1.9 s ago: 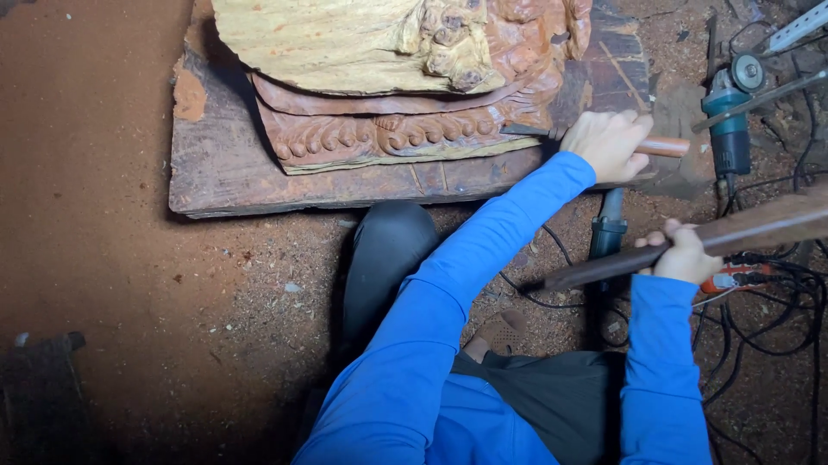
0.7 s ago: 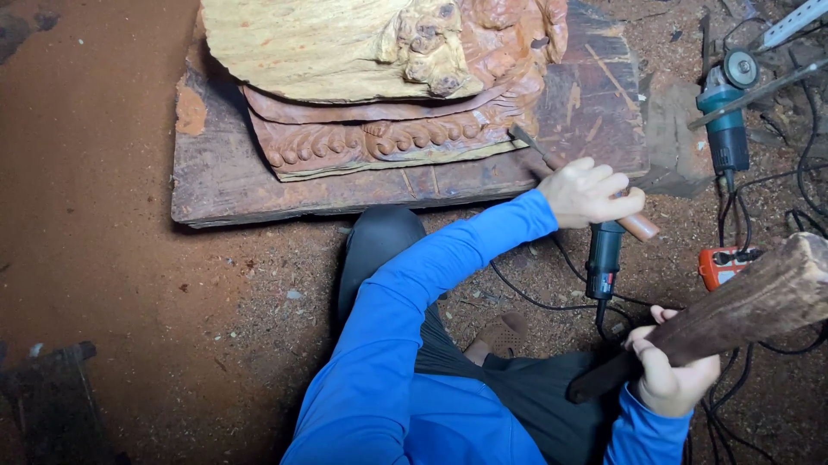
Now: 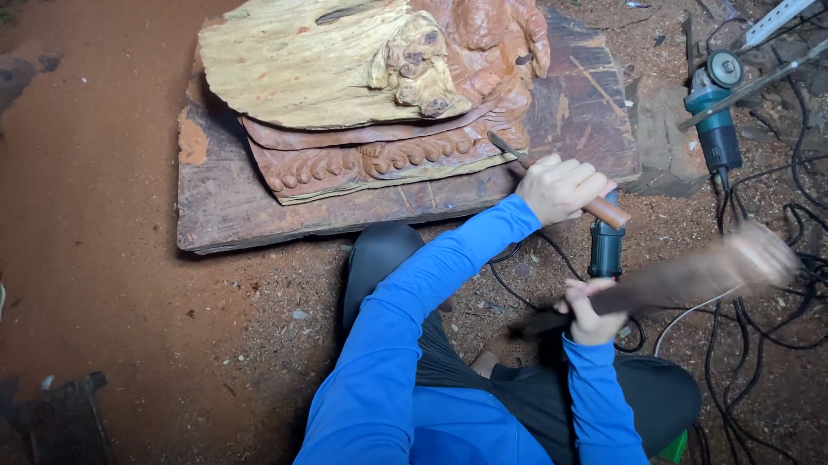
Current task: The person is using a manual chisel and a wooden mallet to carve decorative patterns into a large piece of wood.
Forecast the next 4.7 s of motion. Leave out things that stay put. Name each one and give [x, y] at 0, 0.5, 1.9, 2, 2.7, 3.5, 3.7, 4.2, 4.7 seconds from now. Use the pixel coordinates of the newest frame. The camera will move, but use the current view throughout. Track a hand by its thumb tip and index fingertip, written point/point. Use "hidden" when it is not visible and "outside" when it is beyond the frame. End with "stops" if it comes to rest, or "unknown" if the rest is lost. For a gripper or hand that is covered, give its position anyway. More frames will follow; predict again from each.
wooden-handled chisel: [556, 177] [550, 175] [539, 172] [530, 215] [511, 206] [485, 203] [482, 201] [477, 202] [481, 197]
wooden mallet: [660, 287] [647, 271] [597, 271] [598, 280] [629, 310] [561, 303] [556, 291] [540, 294] [539, 289]
left hand: [611, 186]/[594, 186] [598, 182]/[585, 183] [581, 169]/[575, 177] [580, 208]/[570, 216] [541, 242]/[543, 225] [527, 226]/[507, 228] [521, 229]/[502, 231] [513, 225]/[493, 228] [517, 219]/[497, 221]
right hand: [572, 286]/[587, 297] [573, 286]/[584, 291] [553, 294]/[560, 297] [549, 307]/[552, 309] [567, 321]/[585, 319] [555, 292]/[567, 303] [567, 278]/[587, 294] [564, 281]/[578, 296] [559, 283]/[566, 292]

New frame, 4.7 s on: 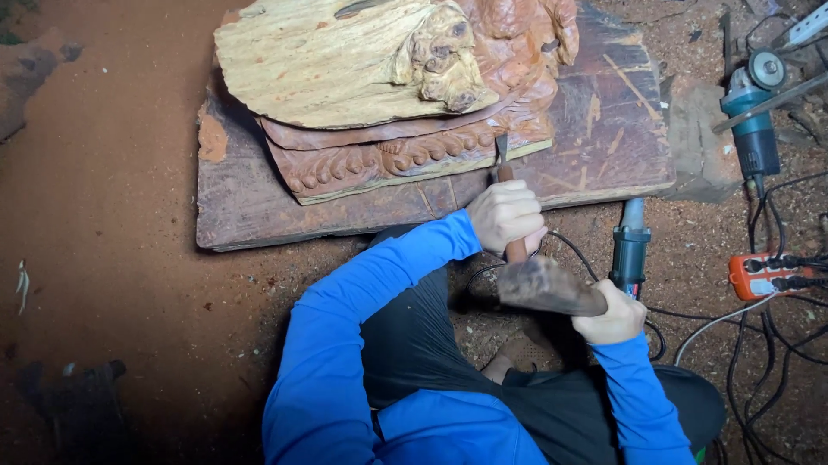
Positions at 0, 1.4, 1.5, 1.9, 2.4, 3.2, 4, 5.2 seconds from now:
wooden-handled chisel: [510, 201] [524, 204] [522, 206] [520, 204] [519, 196] [542, 213] [534, 195] [570, 190]
wooden mallet: [563, 294] [597, 341] [580, 324] [570, 296] [568, 278] [603, 321] [588, 279] [604, 288]
left hand: [548, 226]/[525, 227] [572, 225]/[548, 231] [570, 227]/[547, 233] [569, 231]/[545, 233] [565, 223]/[543, 224] [589, 249]/[566, 246] [583, 222]/[561, 225] [591, 236]/[597, 224]
right hand: [584, 290]/[592, 299] [548, 304]/[570, 307] [555, 294]/[566, 300] [554, 285]/[559, 268] [548, 294]/[562, 295] [543, 296]/[567, 295] [552, 296]/[565, 305] [548, 296]/[565, 292]

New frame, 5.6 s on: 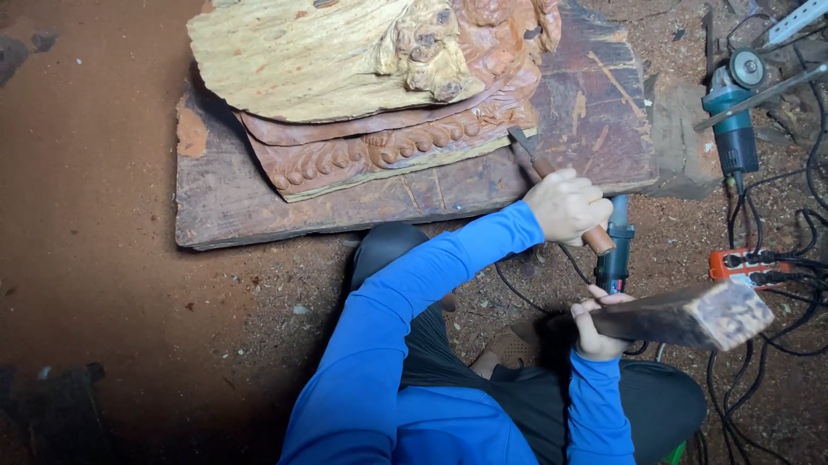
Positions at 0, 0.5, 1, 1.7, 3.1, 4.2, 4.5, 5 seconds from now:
wooden-handled chisel: [559, 190] [554, 167] [544, 173] [584, 166] [585, 133] [585, 130] [584, 120] [566, 104]
wooden mallet: [666, 319] [621, 256] [611, 254] [670, 280] [683, 198] [723, 248] [702, 180] [697, 163]
left hand: [610, 215]/[596, 212] [615, 185]/[597, 184] [595, 184]/[575, 189] [648, 192]/[634, 185] [642, 158]/[646, 130] [657, 138]/[660, 131] [655, 124]/[652, 107] [638, 103]/[628, 83]
right hand: [574, 303]/[602, 302] [573, 278]/[588, 275] [568, 279]/[583, 276] [611, 290]/[630, 281] [630, 228]/[672, 198] [673, 270]/[698, 246] [658, 223]/[686, 193] [657, 201]/[686, 175]

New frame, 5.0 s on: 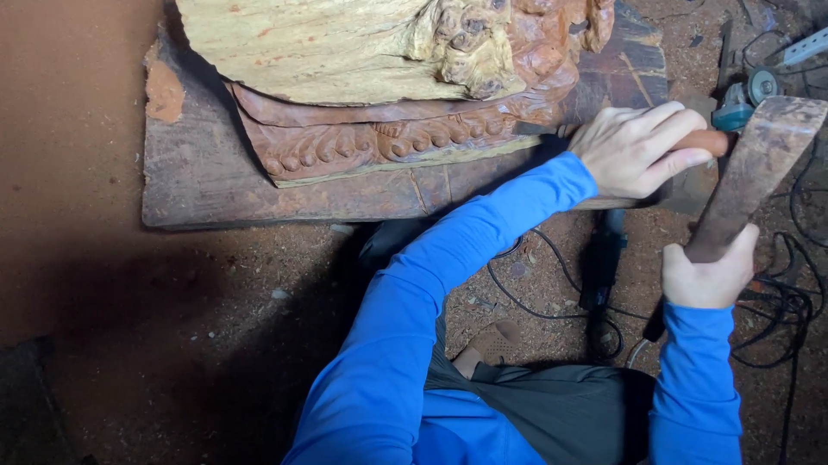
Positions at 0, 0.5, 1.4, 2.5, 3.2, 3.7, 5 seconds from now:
wooden-handled chisel: [620, 136] [614, 131] [597, 142] [608, 186] [613, 169] [600, 167] [567, 253]
wooden mallet: [730, 213] [722, 268] [694, 240] [687, 310] [679, 290] [697, 274] [618, 305]
left hand: [704, 152]/[695, 127] [694, 143]/[681, 119] [648, 164]/[647, 135] [658, 203]/[670, 196] [669, 189]/[668, 177] [649, 188]/[653, 175] [616, 271]/[589, 265]
right hand: [679, 243]/[716, 224] [755, 249]/[784, 241] [649, 258]/[675, 247] [651, 292]/[664, 285] [650, 270]/[663, 271] [654, 269]/[682, 261] [584, 305]/[592, 304]

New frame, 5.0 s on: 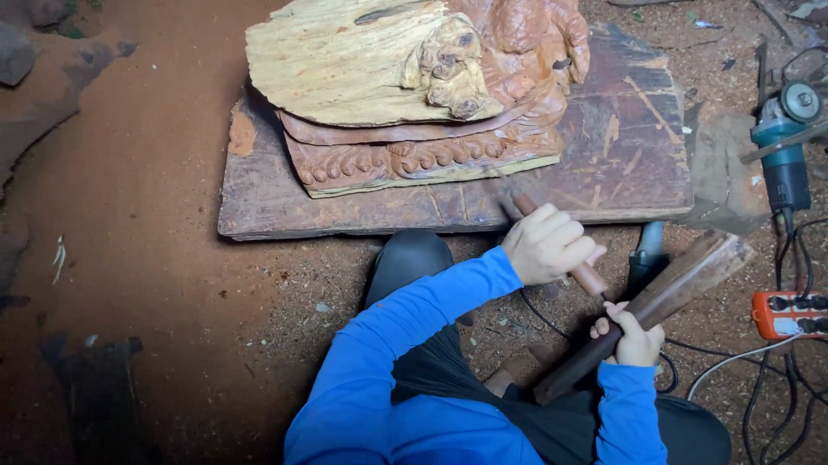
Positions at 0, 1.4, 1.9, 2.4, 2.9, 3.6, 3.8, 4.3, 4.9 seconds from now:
wooden-handled chisel: [554, 238] [560, 207] [550, 195] [552, 198] [535, 207] [542, 224] [530, 225] [516, 217] [503, 210]
wooden mallet: [649, 310] [671, 326] [630, 289] [651, 331] [680, 339] [723, 422] [702, 411] [581, 351] [542, 307]
left hand: [600, 250]/[578, 249] [617, 232]/[593, 231] [607, 214]/[588, 210] [607, 212]/[589, 216] [564, 241]/[565, 233] [585, 253]/[590, 246] [585, 270]/[555, 266] [563, 239]/[538, 247] [543, 229]/[518, 242]
right hand: [613, 311]/[622, 311] [627, 344]/[645, 319] [575, 301]/[605, 299] [581, 299]/[614, 302] [618, 338]/[629, 331] [603, 418]/[613, 414] [596, 418]/[607, 411] [573, 363]/[589, 353] [559, 340]/[571, 352]

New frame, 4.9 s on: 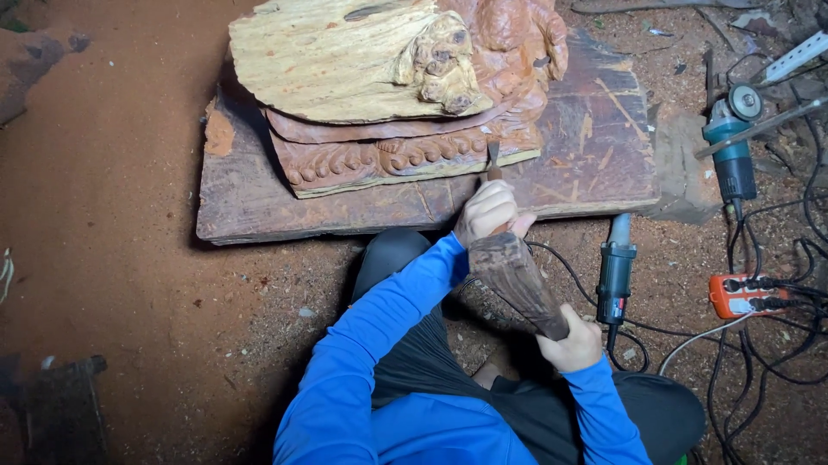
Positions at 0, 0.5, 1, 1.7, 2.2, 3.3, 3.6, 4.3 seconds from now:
wooden-handled chisel: [495, 194] [574, 217] [581, 174] [599, 142] [571, 157] [490, 301] [482, 300] hidden
wooden mallet: [527, 292] [620, 327] [696, 290] [708, 219] [669, 222] [536, 376] [527, 381] [485, 395]
left hand: [535, 211]/[510, 225] [581, 265]/[603, 250] [626, 199]/[633, 188] [648, 158]/[654, 133] [618, 181]/[619, 160] [497, 338]/[506, 331] [483, 334]/[497, 329] [301, 335]/[300, 333]
right hand: [543, 323]/[556, 332] [551, 338]/[584, 315] [635, 306]/[645, 292] [660, 241]/[680, 221] [629, 251]/[650, 236] [540, 351]/[520, 342] [529, 354]/[512, 352] [474, 366]/[465, 371]

